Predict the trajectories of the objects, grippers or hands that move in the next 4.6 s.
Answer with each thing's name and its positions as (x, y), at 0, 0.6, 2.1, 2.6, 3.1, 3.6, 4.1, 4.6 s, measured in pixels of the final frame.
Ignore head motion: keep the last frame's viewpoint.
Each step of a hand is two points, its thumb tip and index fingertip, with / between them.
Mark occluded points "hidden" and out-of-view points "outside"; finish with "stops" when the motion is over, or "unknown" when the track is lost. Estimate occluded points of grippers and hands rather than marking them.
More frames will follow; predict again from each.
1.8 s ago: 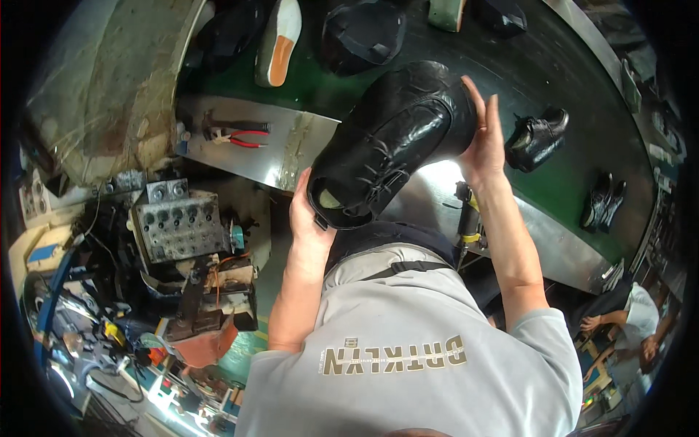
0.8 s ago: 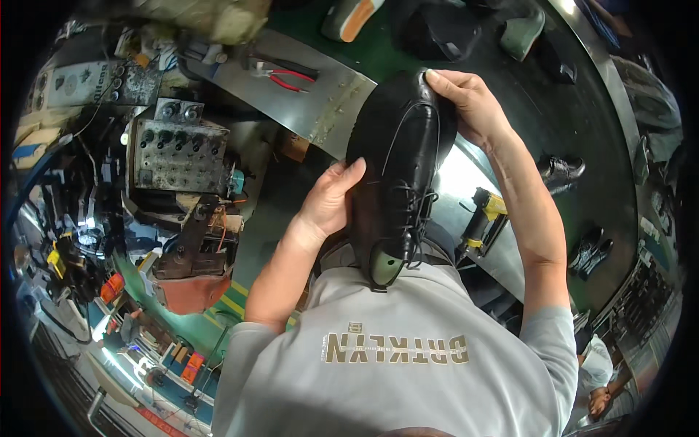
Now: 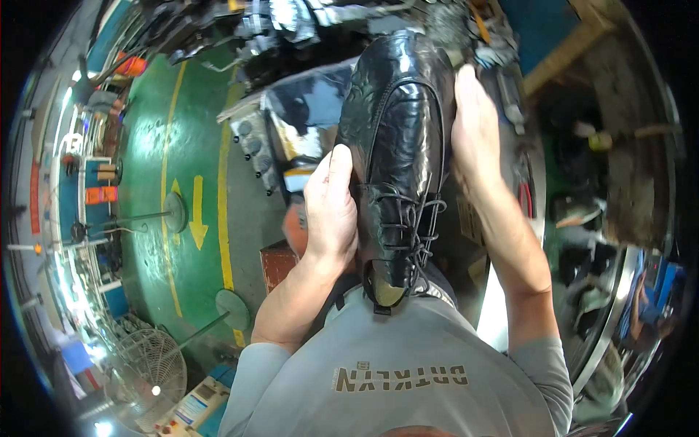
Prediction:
black lace-up shoe on a green last: (398, 164) (296, 61) (302, 52) stops
left hand: (337, 149)/(365, 141) (260, 58)/(280, 53) (266, 50)/(282, 46) (269, 58)/(290, 52) (267, 61)/(295, 56) (244, 109)/(245, 102) (243, 149)/(233, 134) (249, 151)/(234, 137)
right hand: (466, 70)/(438, 75) (343, 33)/(334, 37) (336, 26)/(325, 31) (337, 34)/(331, 38) (336, 26)/(317, 34) (447, 62)/(448, 67) (468, 109)/(456, 112) (472, 134)/(461, 136)

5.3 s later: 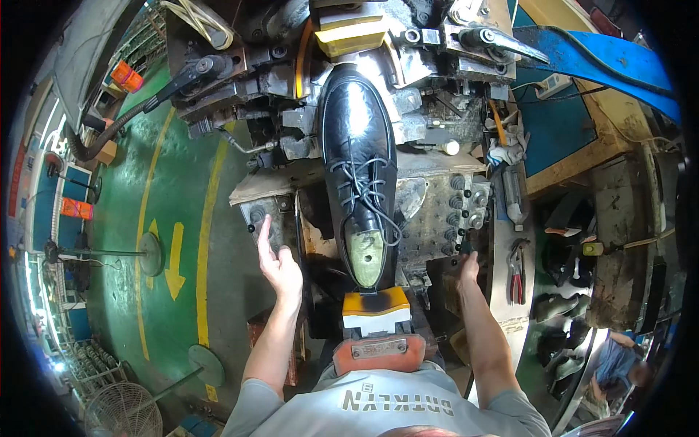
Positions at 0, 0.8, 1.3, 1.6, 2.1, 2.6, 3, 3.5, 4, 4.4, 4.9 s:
black lace-up shoe on a green last: (359, 178) (362, 185) (362, 202) (362, 202) (362, 202) hidden hidden hidden hidden hidden hidden
black lace-up shoe with white and orange insole: hidden hidden hidden (326, 288) (342, 369) (512, 373) (526, 386) (509, 391) (506, 394) stops
yellow pneumatic staple gun: hidden hidden hidden hidden hidden (478, 425) (478, 425) (485, 423) (532, 416) (529, 417) (523, 420)
left hand: (284, 251)/(267, 219) (322, 193)/(340, 188) (356, 320)/(358, 306) (343, 325)/(332, 302) (355, 399)/(359, 355) (561, 381)/(560, 364) (552, 390)/(551, 380) (536, 394)/(534, 385) (529, 397)/(532, 389) (526, 398)/(531, 390) (523, 402)/(531, 394)
right hand: (472, 249)/(456, 254) (401, 181)/(381, 191) (467, 262)/(456, 268) (478, 280)/(468, 284) (436, 419)/(440, 376) (492, 402)/(525, 389) (493, 420)/(506, 419) (478, 427)/(478, 428) (526, 422)/(526, 420) (524, 425)/(528, 417) (518, 432)/(525, 421)

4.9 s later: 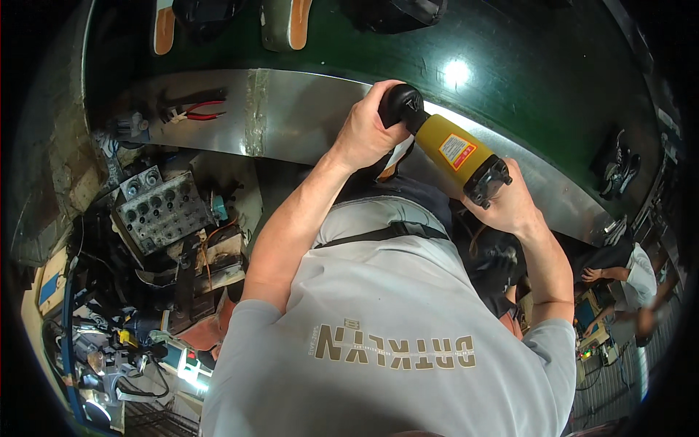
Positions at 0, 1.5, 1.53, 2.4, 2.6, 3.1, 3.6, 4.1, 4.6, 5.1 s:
black lace-up shoe with white and orange insole: (398, 129) (377, 128) (377, 126) (520, 80) stops
yellow pneumatic staple gun: (457, 153) (464, 153) (465, 152) (476, 168) stops
black leather shoe upper: outside outside outside outside outside (512, 55) (342, 127) (298, 110) (384, 107) (371, 107)
green shoe last: outside outside outside outside outside outside outside (465, 33) (391, 95) (307, 179)
black leather shoe upper: (395, 11) (395, 11) (395, 11) (395, 11) outside outside stops
left hand: (414, 121)/(408, 89) (392, 133)/(387, 90) (393, 130)/(388, 88) (424, 51)/(432, 15) (391, 28)/(390, 29) (545, 84)/(531, 67) (342, 176)/(344, 138) (261, 190)/(271, 177) (279, 145)/(301, 127) (276, 151)/(287, 139)
right hand: (468, 193)/(455, 158) (468, 183)/(479, 150) (470, 183)/(481, 151) (538, 65)/(544, 54) (560, 1)/outside (548, 18)/(550, 23) outside/(493, 2) (479, 3)/outside (477, 56)/(451, 42) (465, 44)/(441, 42)

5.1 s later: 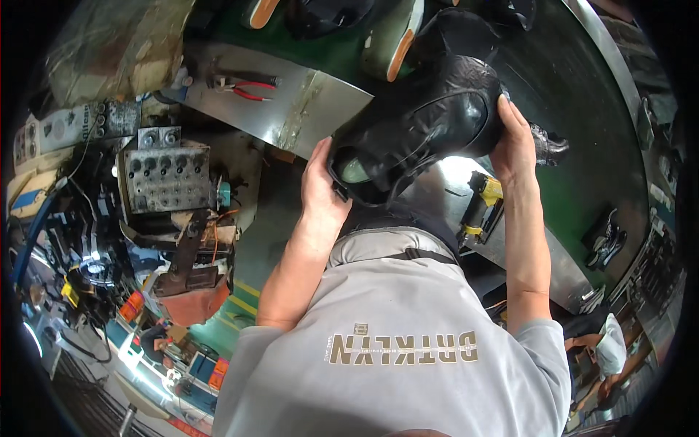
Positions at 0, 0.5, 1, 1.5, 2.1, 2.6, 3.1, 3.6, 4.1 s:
black leather shoe upper: (415, 131) (380, 186) (204, 238) (132, 286) (115, 267) (115, 263) (119, 258) (118, 254) (117, 253)
green shoe last: (355, 169) (367, 268) (242, 310) (164, 328) (132, 287) (130, 284) (133, 282) stops
left hand: (328, 140)/(342, 133) (341, 195)/(359, 182) (188, 233)/(207, 243) (133, 299)/(133, 294) (113, 283)/(112, 275) (112, 279)/(112, 270) (116, 275)/(114, 266) (118, 275)/(115, 268) (123, 274)/(122, 261)
right hand: (505, 96)/(487, 92) (418, 78)/(403, 81) (161, 140)/(171, 154) (103, 254)/(113, 249) (102, 249)/(103, 252) (99, 249)/(102, 253) (101, 245)/(104, 252) (106, 243)/(107, 246) (101, 248)/(108, 252)

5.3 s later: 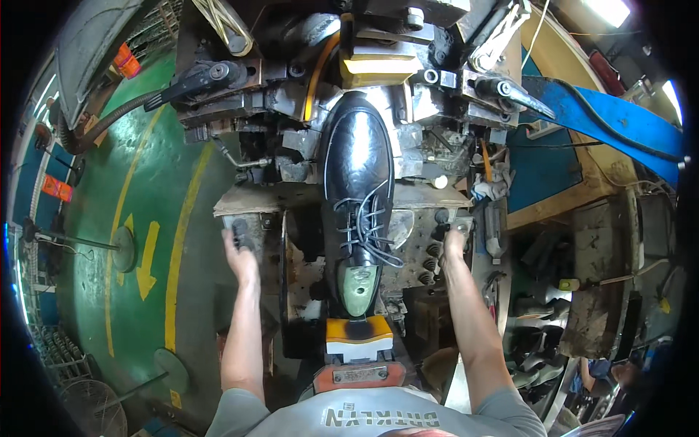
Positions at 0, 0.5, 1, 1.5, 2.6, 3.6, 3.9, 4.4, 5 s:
black lace-up shoe on a green last: hidden hidden hidden hidden hidden (336, 423) (458, 376) (498, 416) outside
black leather shoe upper: (358, 202) (358, 202) (358, 202) (354, 205) (363, 230) (363, 230) hidden hidden hidden
left hand: (241, 249)/(228, 229) (231, 246)/(211, 228) (251, 250)/(228, 222) (308, 216)/(330, 210) (340, 278)/(343, 273) outside/(338, 410) (502, 389)/(512, 358) (539, 421)/(539, 411) (494, 427)/(510, 425)
right hand: (447, 223)/(445, 226) (444, 273)/(428, 279) (450, 268)/(446, 268) (398, 206)/(377, 212) (449, 296)/(438, 296) outside/(397, 395) (457, 427)/(467, 396) (480, 430)/(498, 428) outside

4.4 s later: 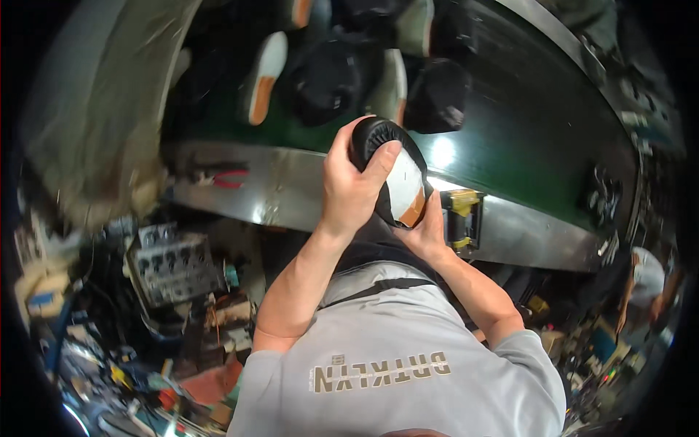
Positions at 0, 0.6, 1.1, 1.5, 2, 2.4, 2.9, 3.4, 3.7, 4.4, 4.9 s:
black lace-up shoe on a green last: (393, 173) (515, 133) (515, 133) (515, 133) (515, 133) (515, 133) (515, 133) (515, 133) (515, 133) hidden hidden
black leather shoe upper: (439, 96) (439, 96) (377, 179) (325, 197) (377, 181) (366, 176) (364, 175) (314, 241) (243, 290) (171, 352) (149, 337)
green shoe last with white and orange insole: (390, 87) (390, 87) (390, 87) (399, 106) (357, 166) (314, 230) (340, 237) (324, 329) (266, 368) (200, 388) (169, 359)
left hand: (395, 145)/(378, 123) (446, 153)/(462, 119) (351, 199)/(351, 184) (322, 221)/(317, 213) (304, 209)/(316, 201) (296, 211)/(309, 195) (299, 221)/(311, 217) (250, 260)/(271, 273) (199, 323)/(210, 311) (163, 386)/(159, 375) (146, 368)/(144, 361)
right hand: (393, 225)/(418, 183) (500, 143)/(488, 142) (447, 85)/(444, 86) (390, 71)/(407, 55) (444, 116)/(427, 111) (451, 112)/(416, 114) (393, 97)/(383, 96) (256, 171)/(253, 180) (150, 257)/(158, 259) (135, 351)/(143, 356) (126, 344)/(130, 348)

